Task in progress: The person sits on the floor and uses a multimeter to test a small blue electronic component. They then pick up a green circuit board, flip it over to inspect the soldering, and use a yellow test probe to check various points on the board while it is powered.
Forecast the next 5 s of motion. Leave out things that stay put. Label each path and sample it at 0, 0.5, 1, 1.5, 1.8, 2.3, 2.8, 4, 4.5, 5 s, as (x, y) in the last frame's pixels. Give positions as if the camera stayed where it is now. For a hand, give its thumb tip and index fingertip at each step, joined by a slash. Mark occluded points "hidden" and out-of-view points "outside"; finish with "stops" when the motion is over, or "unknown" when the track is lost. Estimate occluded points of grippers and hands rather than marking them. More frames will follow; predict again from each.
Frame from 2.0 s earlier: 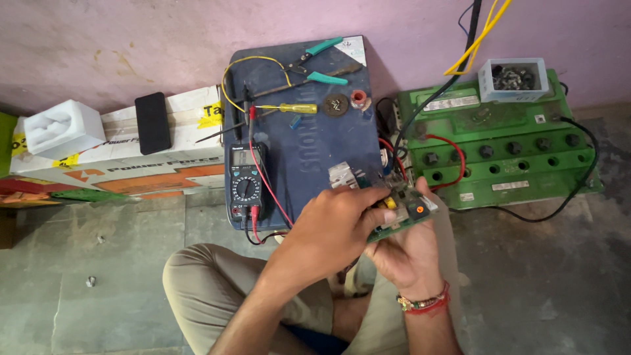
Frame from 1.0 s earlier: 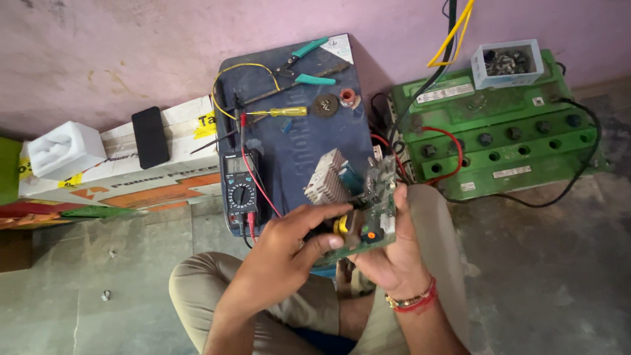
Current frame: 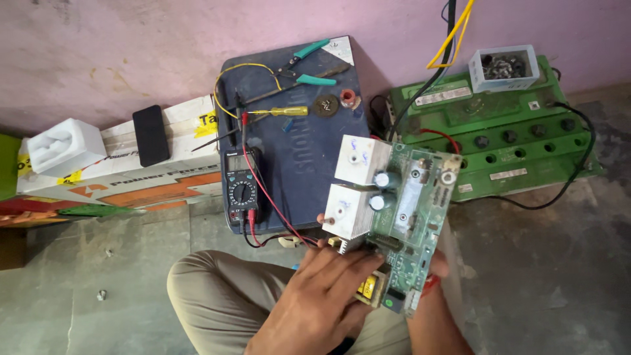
green circuit board: (394, 219) (402, 222) (362, 205) (376, 215) (373, 216) (373, 221) (371, 226) (336, 172) (343, 180) (345, 188)
left hand: (364, 310)/(376, 255) (371, 312)/(381, 262) (361, 284)/(351, 233) (349, 295)/(357, 258) (336, 298)/(349, 264) (341, 301)/(350, 274) (342, 301)/(345, 275) (300, 220)/(311, 197) (340, 247)/(333, 215) (363, 267)/(343, 219)
right hand: (458, 264)/(390, 198) (450, 258)/(370, 193) (412, 214)/(352, 204) (411, 251)/(371, 203) (395, 267)/(373, 200) (401, 281)/(380, 207) (387, 299)/(375, 210) (377, 199)/(375, 168) (372, 205)/(367, 172) (379, 210)/(364, 183)

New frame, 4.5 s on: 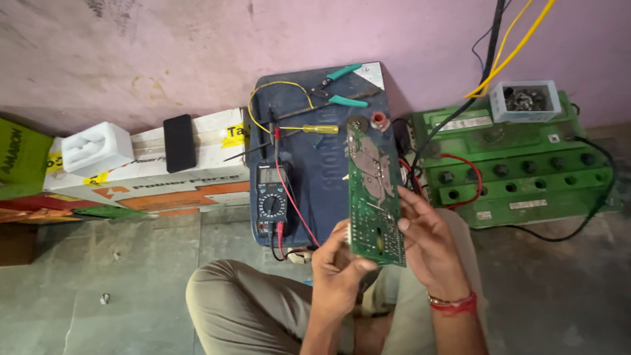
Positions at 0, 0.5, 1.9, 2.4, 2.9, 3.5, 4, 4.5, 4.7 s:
green circuit board: (375, 195) (377, 204) (378, 197) (371, 184) (369, 184) (365, 163) (376, 154) (377, 166) (375, 172)
left hand: (374, 261)/(366, 229) (398, 282)/(379, 233) (394, 250)/(381, 209) (349, 234)/(346, 206) (349, 231)/(344, 204) (358, 185)/(348, 178) (370, 160)/(361, 160) (375, 176)/(361, 174) (378, 189)/(363, 182)
right hand: (402, 222)/(395, 189) (409, 227)/(392, 200) (413, 214)/(391, 196) (397, 216)/(403, 187) (396, 215)/(400, 187) (426, 202)/(419, 180) (422, 199)/(434, 183) (395, 190)/(409, 179) (396, 193)/(409, 184)

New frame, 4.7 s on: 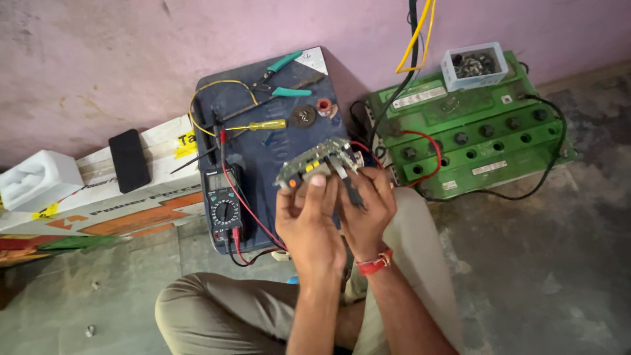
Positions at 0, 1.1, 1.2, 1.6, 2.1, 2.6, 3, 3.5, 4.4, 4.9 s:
green circuit board: (315, 164) (296, 178) (304, 180) (313, 183) (310, 182) (312, 182) (318, 181) (304, 193) (312, 184) (316, 186)
left hand: (317, 181)/(304, 176) (308, 225)/(288, 203) (310, 228)/(293, 207) (300, 229)/(295, 203) (296, 227)/(297, 212) (296, 228)/(304, 216) (333, 237)/(330, 226) (344, 235)/(322, 222) (353, 219)/(330, 203) (359, 225)/(328, 201)
right hand: (342, 182)/(352, 172) (344, 203)/(337, 189) (356, 192)/(349, 180) (352, 183)/(352, 172) (340, 189)/(342, 180) (340, 190)/(341, 180) (344, 179)/(341, 166) (327, 172)/(320, 168) (366, 138)/(364, 124) outside

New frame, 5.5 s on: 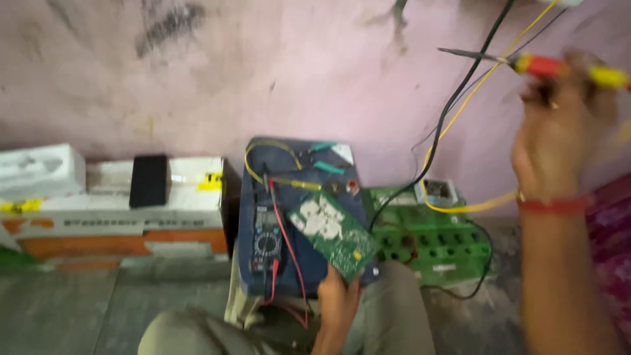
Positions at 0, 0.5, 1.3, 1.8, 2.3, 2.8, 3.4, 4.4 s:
green circuit board: (333, 235) (332, 224) stops
yellow and red soldering iron: (542, 66) (448, 254) (474, 325) (476, 311) (434, 285) (417, 277) stops
left hand: (358, 272)/(340, 254) (359, 256)/(342, 248) (355, 260)/(340, 255) (355, 260)/(342, 258) (359, 262)/(343, 251) stops
right hand: (572, 68)/(570, 64) (461, 257)/(458, 250) (492, 316)/(493, 305) (491, 317)/(487, 302) (434, 292)/(449, 288) (416, 283)/(428, 274) (418, 286)/(430, 280) (423, 280)/(434, 277)

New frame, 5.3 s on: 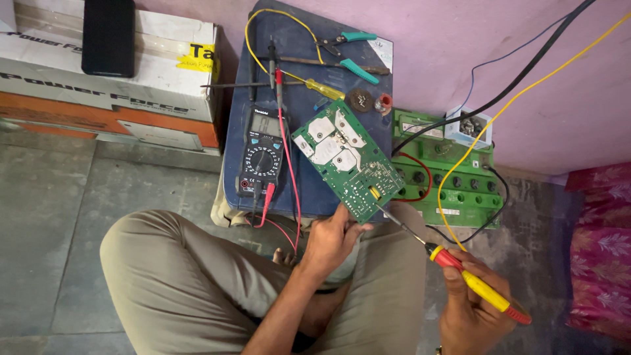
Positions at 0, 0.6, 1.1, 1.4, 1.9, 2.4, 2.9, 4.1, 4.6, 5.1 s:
yellow and red soldering iron: (450, 261) (450, 260) (450, 259) (450, 257) (453, 256) (454, 253) (462, 255) (453, 249) stops
right hand: (450, 268)/(465, 268) (450, 267)/(464, 265) (451, 265)/(465, 264) (451, 264)/(465, 264) (454, 261)/(466, 260) (456, 258)/(469, 258) (467, 259)/(477, 259) (464, 250)/(469, 249) stops

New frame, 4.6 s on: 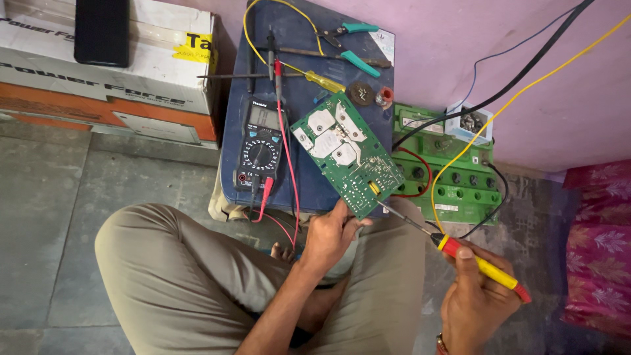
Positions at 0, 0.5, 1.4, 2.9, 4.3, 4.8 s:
left hand: (360, 218)/(357, 202) (358, 217)/(358, 203) (355, 216)/(357, 201) (352, 217)/(356, 197) (370, 207)/(356, 192) (369, 208)/(357, 193)

